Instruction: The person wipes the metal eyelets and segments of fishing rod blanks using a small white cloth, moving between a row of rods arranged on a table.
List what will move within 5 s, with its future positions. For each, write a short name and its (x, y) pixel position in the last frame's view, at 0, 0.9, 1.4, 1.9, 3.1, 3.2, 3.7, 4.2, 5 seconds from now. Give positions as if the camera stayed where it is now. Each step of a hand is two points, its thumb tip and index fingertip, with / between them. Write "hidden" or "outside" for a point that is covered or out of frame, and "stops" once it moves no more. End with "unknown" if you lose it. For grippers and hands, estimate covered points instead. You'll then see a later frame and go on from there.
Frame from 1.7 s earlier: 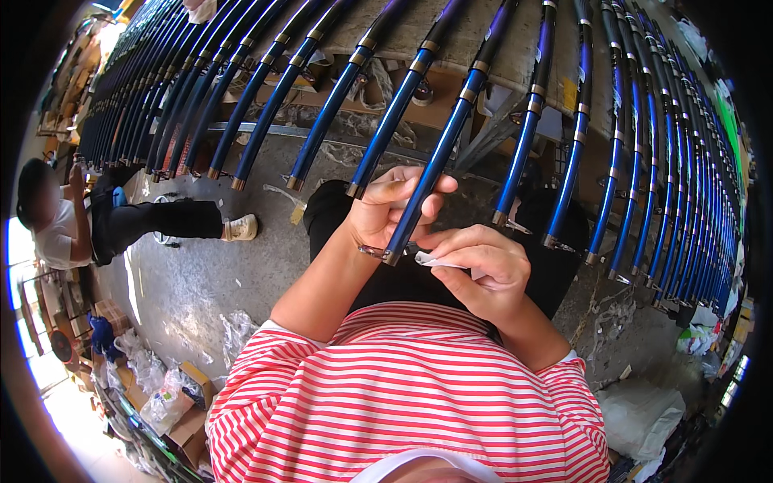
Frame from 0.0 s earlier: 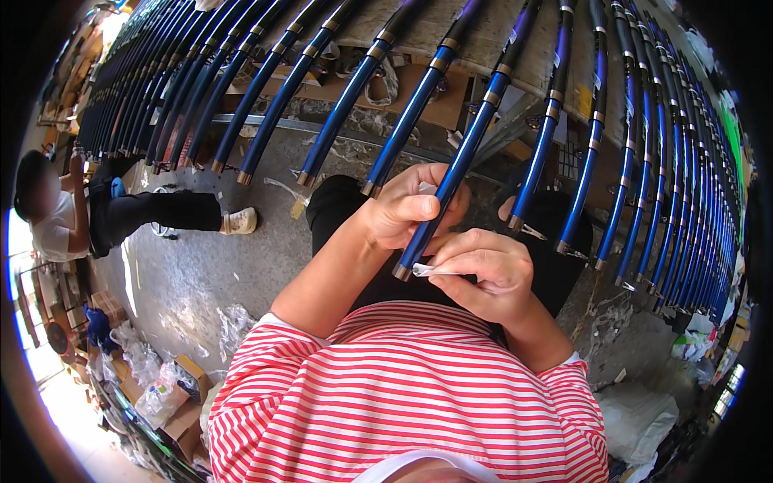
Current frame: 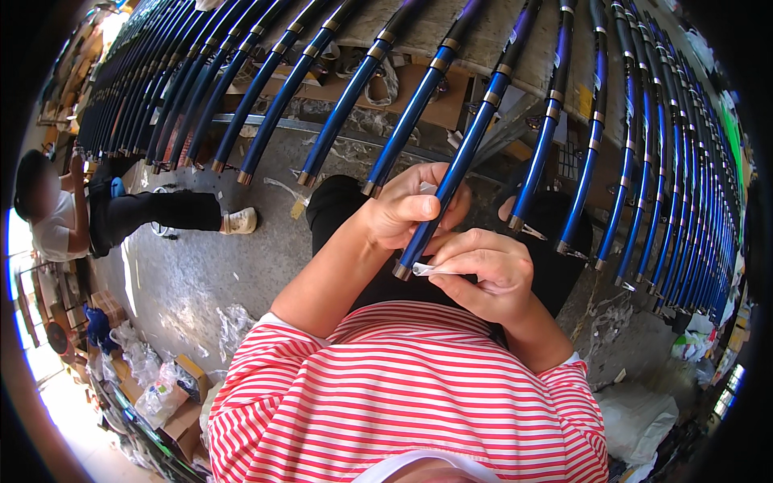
blue fishing rod: (553, 111) (553, 114) (559, 123) (558, 124) (562, 123) (563, 123) (567, 122) (548, 109) (548, 109)
blue fishing rod: (595, 138) (595, 138) (595, 138) (595, 138) (595, 138) (595, 138) (595, 138) (596, 146) (610, 151)
small white cloth: (428, 269) (525, 279) (506, 274) (500, 277) (485, 283) (485, 283) (490, 279) (562, 284) (529, 285)
stack of white cloth squares: (426, 188) (460, 207) (476, 216) hidden (485, 203) (487, 204) (495, 200) hidden hidden
left hand: (431, 204)/(447, 203) (510, 139)/(535, 162) (485, 194)/(522, 196) (479, 208)/(520, 202) (494, 216)/(505, 223) (498, 222)/(494, 219) (498, 206)/(497, 210) (550, 166)/(564, 187) (523, 222)/(553, 222)
right hand: (434, 275)/(441, 269) (516, 286)/(529, 284) (505, 282)/(514, 278) (499, 284)/(506, 281) (487, 289)/(497, 283) (488, 289)/(497, 282) (495, 286)/(503, 282) (556, 286)/(566, 284) (528, 290)/(538, 287)

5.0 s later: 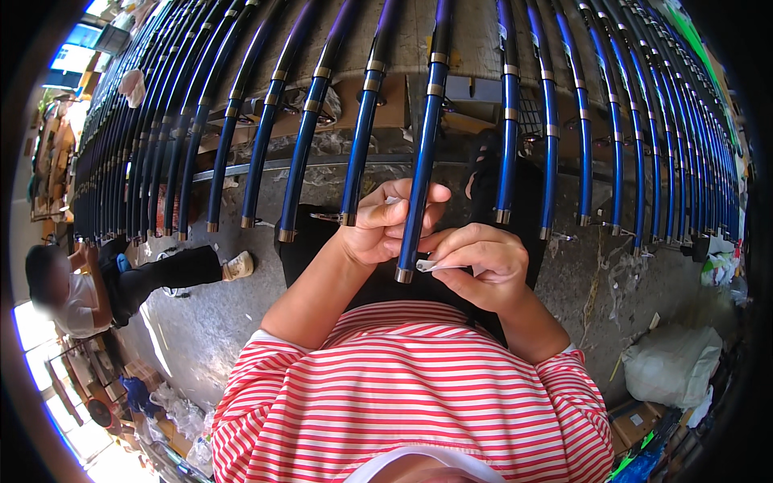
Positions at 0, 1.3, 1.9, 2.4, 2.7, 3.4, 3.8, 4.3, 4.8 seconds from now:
small white cloth: (430, 266) (417, 271) (545, 256) hidden hidden hidden hidden hidden hidden
small white cloth: hidden hidden hidden hidden hidden hidden hidden (490, 251) (503, 264)
stack of white cloth squares: hidden hidden (388, 200) (367, 232) (394, 241) (422, 245) (443, 226) (478, 262) (491, 267)
left hand: (395, 204)/(443, 191) (402, 220)/(412, 206) (376, 165)/(404, 185) (366, 198)/(381, 216) (402, 206)/(413, 227) (422, 212)/(446, 228) (440, 197)/(470, 213) (471, 228)/(500, 236) (476, 235)/(514, 243)
right hand: (434, 271)/(440, 265) (427, 273)/(432, 265) (551, 267)/(544, 259) (607, 239)/(599, 243) (546, 262)/(544, 263) (432, 260)/(432, 255) (456, 241)/(453, 236) (502, 248)/(503, 241) (506, 285)/(507, 273)

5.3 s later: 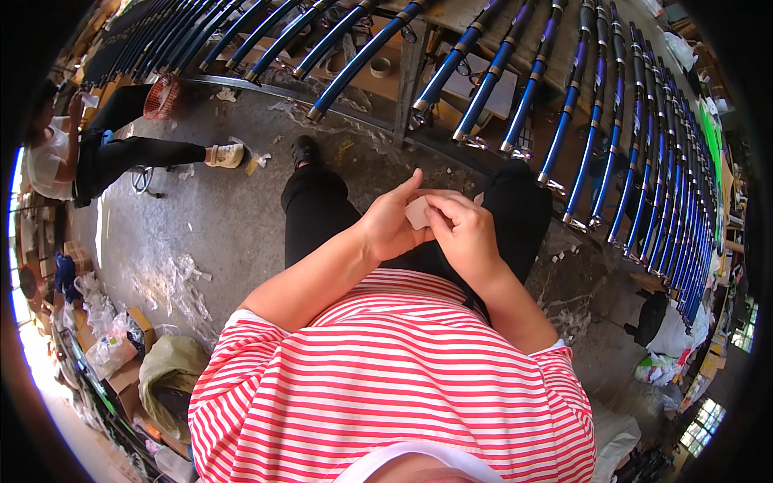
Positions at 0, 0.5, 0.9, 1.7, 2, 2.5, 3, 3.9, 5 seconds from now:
small white cloth: (429, 211) (431, 208) (433, 205) (443, 205) (440, 216) (436, 207) (460, 192) (406, 177) (404, 181)
stack of white cloth squares: (417, 214) (421, 205) (419, 213) (408, 211) (403, 210) (412, 154) (420, 96) (390, 137) (399, 115)
left hand: (414, 172)/(453, 192) (417, 172)/(446, 183) (415, 171)/(434, 182) (437, 207)/(434, 215) (431, 212)/(431, 212) (427, 212)/(428, 204) (430, 65)/(450, 84) (400, 118)/(438, 123) (414, 119)/(427, 132)
right hand: (429, 213)/(429, 200) (430, 226)/(427, 213) (443, 218)/(444, 211) (455, 211)/(462, 196) (445, 230)/(448, 217) (440, 216)/(446, 211) (455, 205)/(465, 197) (409, 192)/(416, 182) (408, 195)/(415, 184)

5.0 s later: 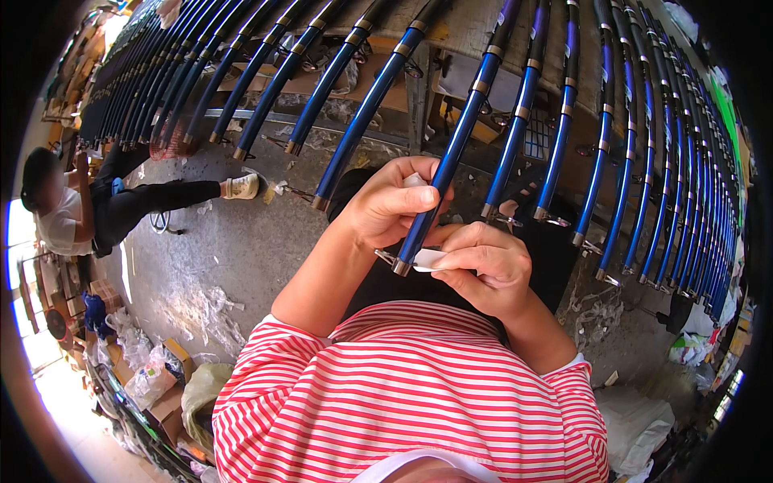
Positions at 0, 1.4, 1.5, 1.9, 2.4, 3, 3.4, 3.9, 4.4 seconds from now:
small white cloth: (428, 258) (450, 249) (456, 247) (465, 248) (438, 262) (428, 261) stops
stack of white cloth squares: (414, 181) (410, 198) (410, 200) (408, 208) (407, 219) (405, 211) (410, 202) (416, 191) (407, 210)
left hand: (432, 191)/(447, 192) (437, 204)/(447, 201) (446, 235)/(448, 224) (451, 248)/(450, 237) (413, 178)/(459, 174) (413, 186)/(463, 176) (415, 192)/(460, 182) (421, 204)/(443, 199) (413, 184)/(444, 196)
right hand: (433, 272)/(440, 264) (452, 259)/(466, 257) (454, 255)/(470, 253) (457, 250)/(471, 249) (436, 271)/(445, 262) (429, 269)/(435, 264) stops

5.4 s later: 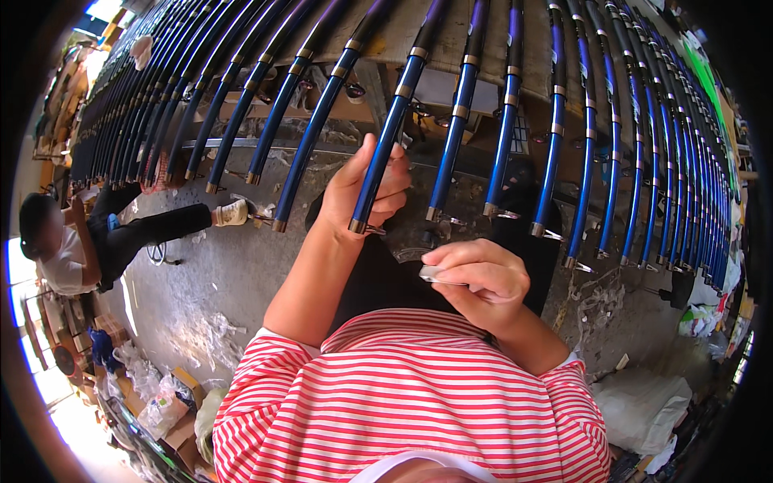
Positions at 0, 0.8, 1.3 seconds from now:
left hand: (367, 141)/(402, 150) (408, 201)/(456, 192) (408, 200)/(457, 190)

